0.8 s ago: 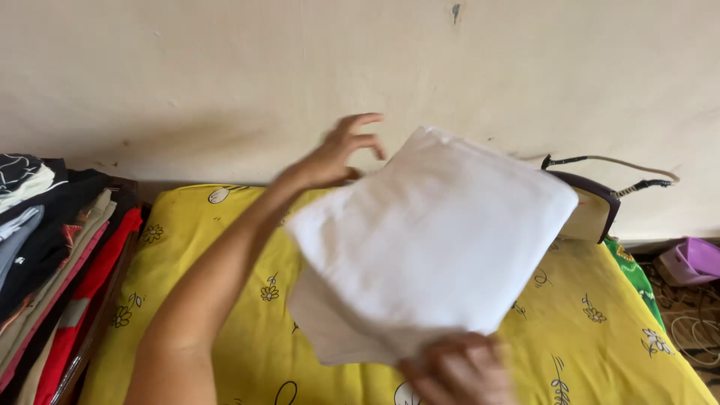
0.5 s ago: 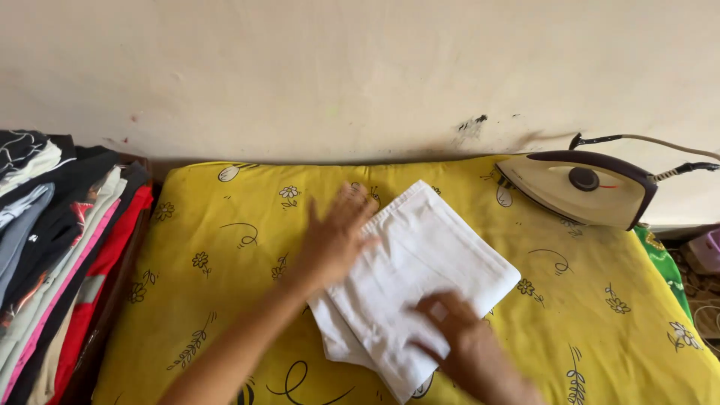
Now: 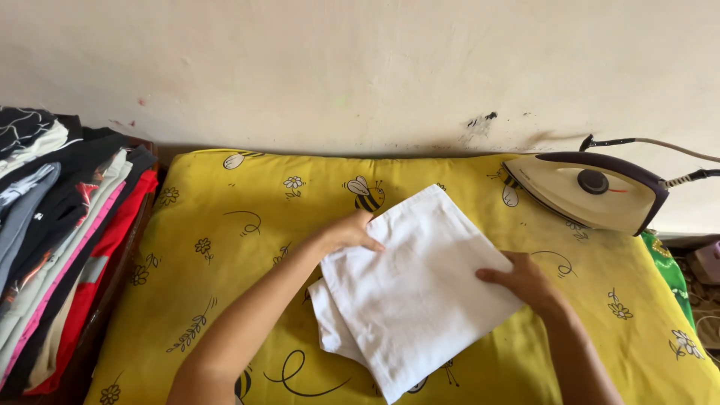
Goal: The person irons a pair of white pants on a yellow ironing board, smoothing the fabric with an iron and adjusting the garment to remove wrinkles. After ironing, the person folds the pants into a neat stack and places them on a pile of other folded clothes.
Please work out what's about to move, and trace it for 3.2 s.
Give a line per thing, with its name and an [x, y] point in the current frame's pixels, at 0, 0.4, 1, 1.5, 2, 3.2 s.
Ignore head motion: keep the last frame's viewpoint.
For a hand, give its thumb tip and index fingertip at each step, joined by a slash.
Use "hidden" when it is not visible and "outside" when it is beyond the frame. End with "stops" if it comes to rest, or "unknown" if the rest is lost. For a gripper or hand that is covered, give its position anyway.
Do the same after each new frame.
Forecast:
folded white pants: [414, 287] [452, 219] [393, 270] [383, 257] [387, 250] outside
left hand: [387, 250]/[380, 224] [403, 134]/[406, 143] [323, 256]/[310, 265] [355, 253]/[333, 215] [388, 261]/[359, 229] outside
right hand: [472, 276]/[485, 258] [459, 335]/[459, 286] [435, 197]/[448, 197] [410, 182]/[425, 181] [415, 243]/[421, 207] outside

